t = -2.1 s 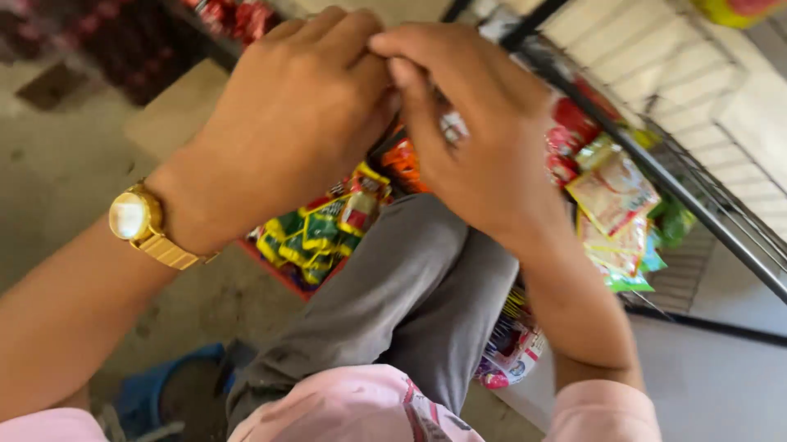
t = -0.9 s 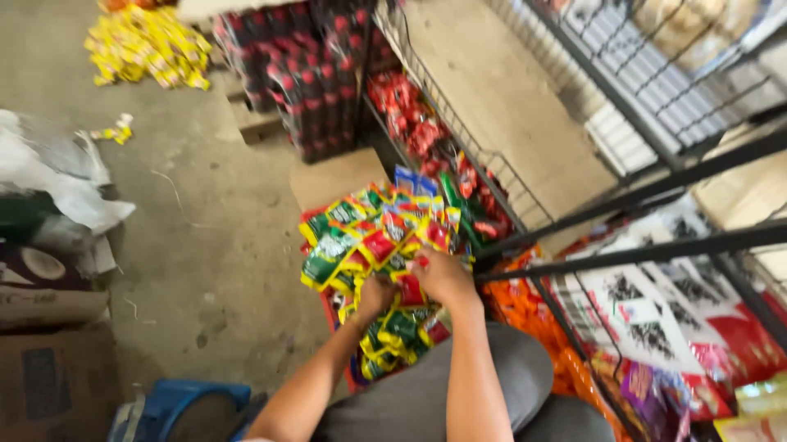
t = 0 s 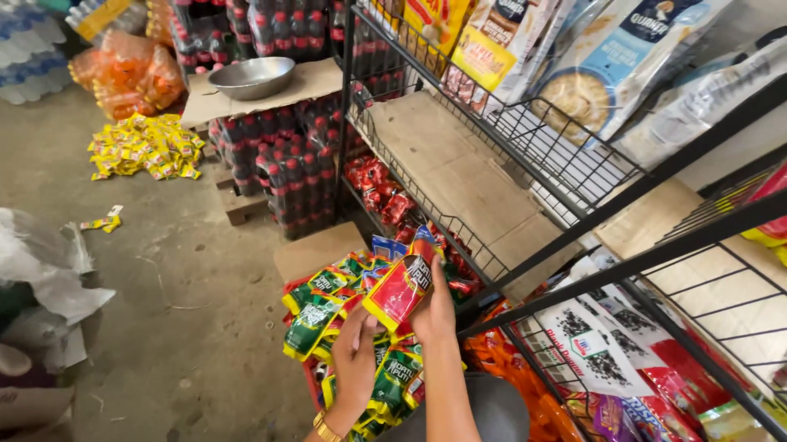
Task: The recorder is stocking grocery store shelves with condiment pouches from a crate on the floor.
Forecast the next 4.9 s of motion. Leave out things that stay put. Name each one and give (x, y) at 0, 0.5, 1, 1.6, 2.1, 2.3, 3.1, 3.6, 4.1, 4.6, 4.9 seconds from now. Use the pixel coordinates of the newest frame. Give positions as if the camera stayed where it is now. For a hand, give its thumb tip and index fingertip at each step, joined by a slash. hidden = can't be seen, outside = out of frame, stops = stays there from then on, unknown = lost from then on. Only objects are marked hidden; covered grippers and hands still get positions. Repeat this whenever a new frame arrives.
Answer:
red Datu Puti pouch: (402, 284) (402, 265) (407, 277) (411, 282) (406, 285) (400, 278) (370, 304) (343, 295) (343, 302) (351, 301) (363, 296)
left hand: (373, 316)/(376, 313) (367, 314)/(359, 295) (364, 320)/(366, 312) (380, 324)/(379, 311) (384, 328)/(382, 316) (380, 331)/(382, 311) (376, 346)/(372, 305) (353, 328)/(346, 317) (357, 329)/(352, 311) (362, 331)/(357, 313) (372, 319)/(367, 294)
right hand: (438, 258)/(417, 251) (453, 250)/(427, 235) (461, 258)/(434, 243) (451, 268)/(433, 260) (443, 271)/(426, 263) (446, 263)/(428, 255) (393, 273)/(385, 256) (344, 308)/(345, 290) (343, 311)/(346, 295) (347, 313)/(350, 296) (373, 313)/(375, 306)

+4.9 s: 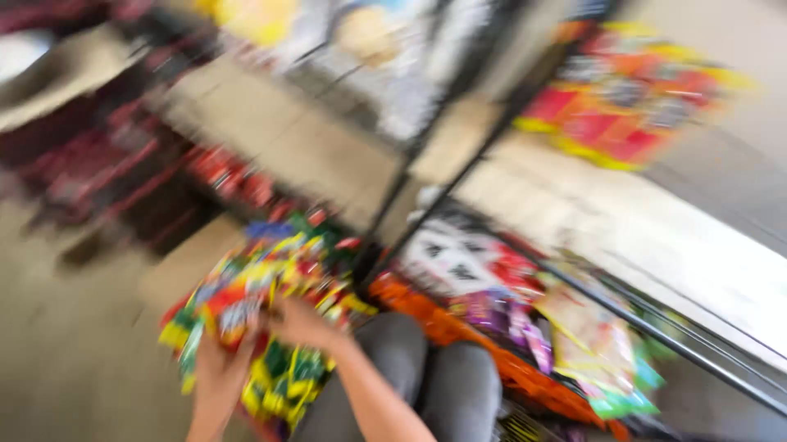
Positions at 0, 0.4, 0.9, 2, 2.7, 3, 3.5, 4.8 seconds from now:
red Datu Puti pouch: (240, 309) (429, 352) (753, 193) (699, 165) stops
left hand: (258, 327)/(244, 305) (386, 316)/(399, 286) (724, 176)/(706, 172) (671, 98)/(676, 92) (696, 125)/(677, 112) (695, 124)/(676, 109) (697, 122)/(682, 105) (696, 122)/(690, 101)
right hand: (257, 321)/(260, 312) (426, 353)/(417, 327) (763, 204)/(738, 202) (699, 171)/(680, 180) (671, 188)/(666, 180) (659, 195)/(664, 183) (652, 200)/(663, 181) (650, 201)/(663, 176)

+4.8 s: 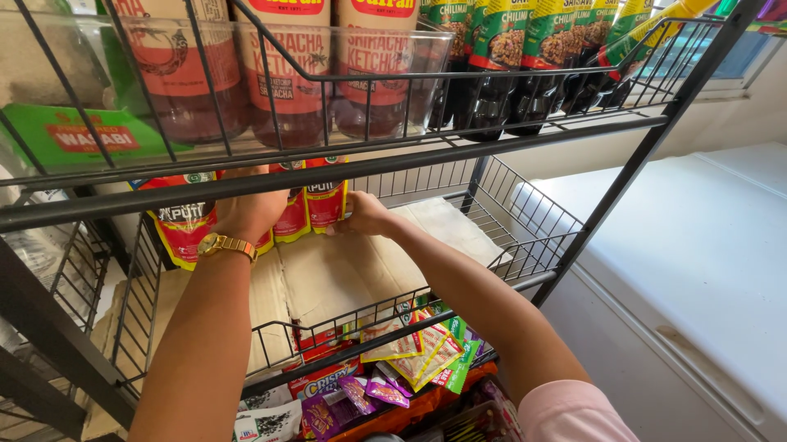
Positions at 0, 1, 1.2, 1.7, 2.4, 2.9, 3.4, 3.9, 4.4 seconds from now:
left hand: (288, 178)/(271, 167) (288, 179)/(272, 166) (288, 178)/(270, 168) (290, 175)/(273, 165) (292, 174)/(273, 166) (273, 169)/(262, 159) (257, 337)/(276, 277) outside outside
right hand: (329, 234)/(323, 208) (328, 233)/(324, 209) (329, 233)/(324, 207) (329, 234)/(325, 206) (330, 233)/(326, 206) (331, 233)/(330, 213) (317, 255)/(308, 224) outside outside

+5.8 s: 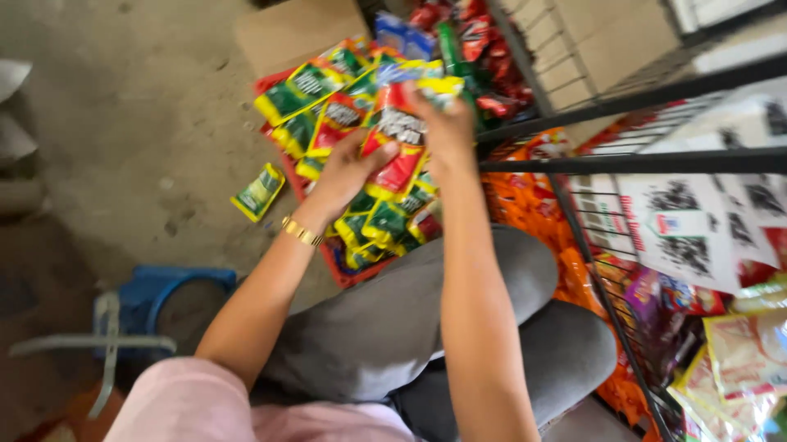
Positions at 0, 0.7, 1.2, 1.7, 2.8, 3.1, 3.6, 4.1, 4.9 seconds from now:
red Datu Puti pouch: (398, 140) (364, 129) (364, 178) (426, 243) (421, 173) (414, 165) (401, 172) (399, 169) (391, 173)
green Datu Puti pouch: (258, 193) (258, 193) (225, 151) (227, 141) (273, 125) (287, 132) (300, 127) (300, 127) (249, 117)
left hand: (396, 147)/(396, 135) (237, 157)/(236, 164) (266, 170)/(265, 166) (254, 160)/(252, 151) (268, 173)/(275, 153) (303, 198)/(290, 163) (341, 175)/(346, 164) (357, 143)/(366, 143) (307, 134)/(305, 127)
right hand: (405, 88)/(411, 81) (369, 134)/(377, 130) (396, 195)/(392, 187) (462, 277)/(457, 264) (452, 194)/(448, 188) (437, 184)/(437, 176) (433, 188)/(431, 179) (429, 186)/(426, 178) (418, 201)/(411, 191)

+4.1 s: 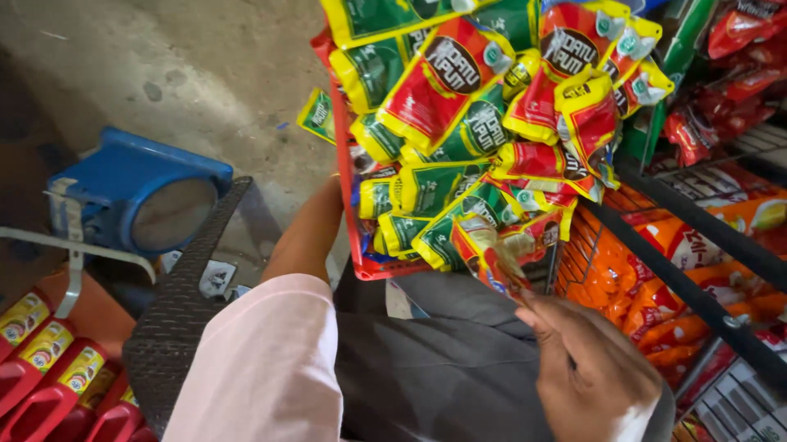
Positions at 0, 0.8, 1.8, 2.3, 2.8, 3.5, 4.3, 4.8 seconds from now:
red Datu Puti pouch: (489, 257) (474, 259) (663, 275) (631, 363) (580, 407) (520, 334) outside outside
green Datu Puti pouch: (318, 117) (250, 87) (471, 414) hidden hidden hidden hidden hidden
left hand: (389, 145)/(399, 147) (326, 119)/(325, 109) (302, 288)/(303, 286) (542, 399)/(509, 309) outside/(530, 367) (468, 408)/(444, 345) outside unknown
right hand: (539, 305)/(539, 293) (516, 331)/(506, 304) (734, 310)/(726, 312) (723, 368)/(708, 360) (763, 394)/(700, 309) (491, 370)/(490, 328) outside outside

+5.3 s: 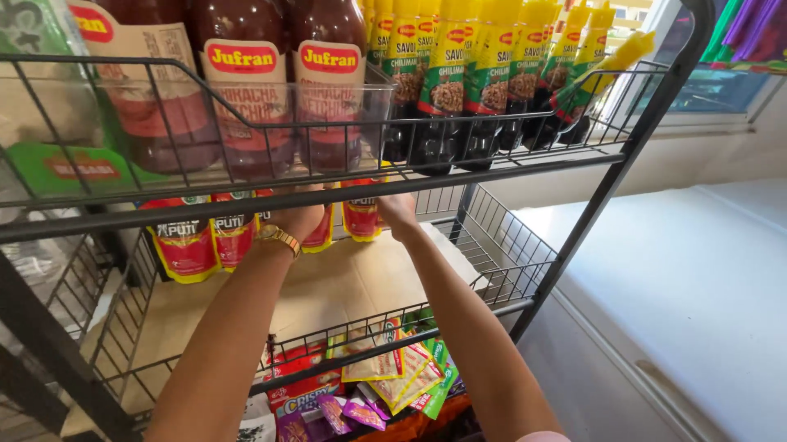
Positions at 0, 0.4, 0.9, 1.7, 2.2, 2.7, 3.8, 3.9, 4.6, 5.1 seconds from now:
red Datu Puti pouch: (362, 206) (351, 209) (351, 214) (358, 218) (358, 216) (359, 217) (327, 207) (327, 207) hidden hidden
left hand: (324, 183)/(318, 181) (320, 181)/(315, 182) (314, 177)/(310, 190) (325, 185)/(318, 191) (327, 183)/(326, 185) (333, 180)/(330, 182) (353, 226)/(357, 219) (353, 265)/(356, 254) outside outside
right hand: (374, 185)/(378, 184) (358, 194)/(363, 192) (353, 232)/(350, 214) (358, 239)/(356, 226) (360, 237)/(359, 220) (367, 196)/(371, 191) (377, 184)/(369, 193) (364, 202)/(353, 200) outside outside

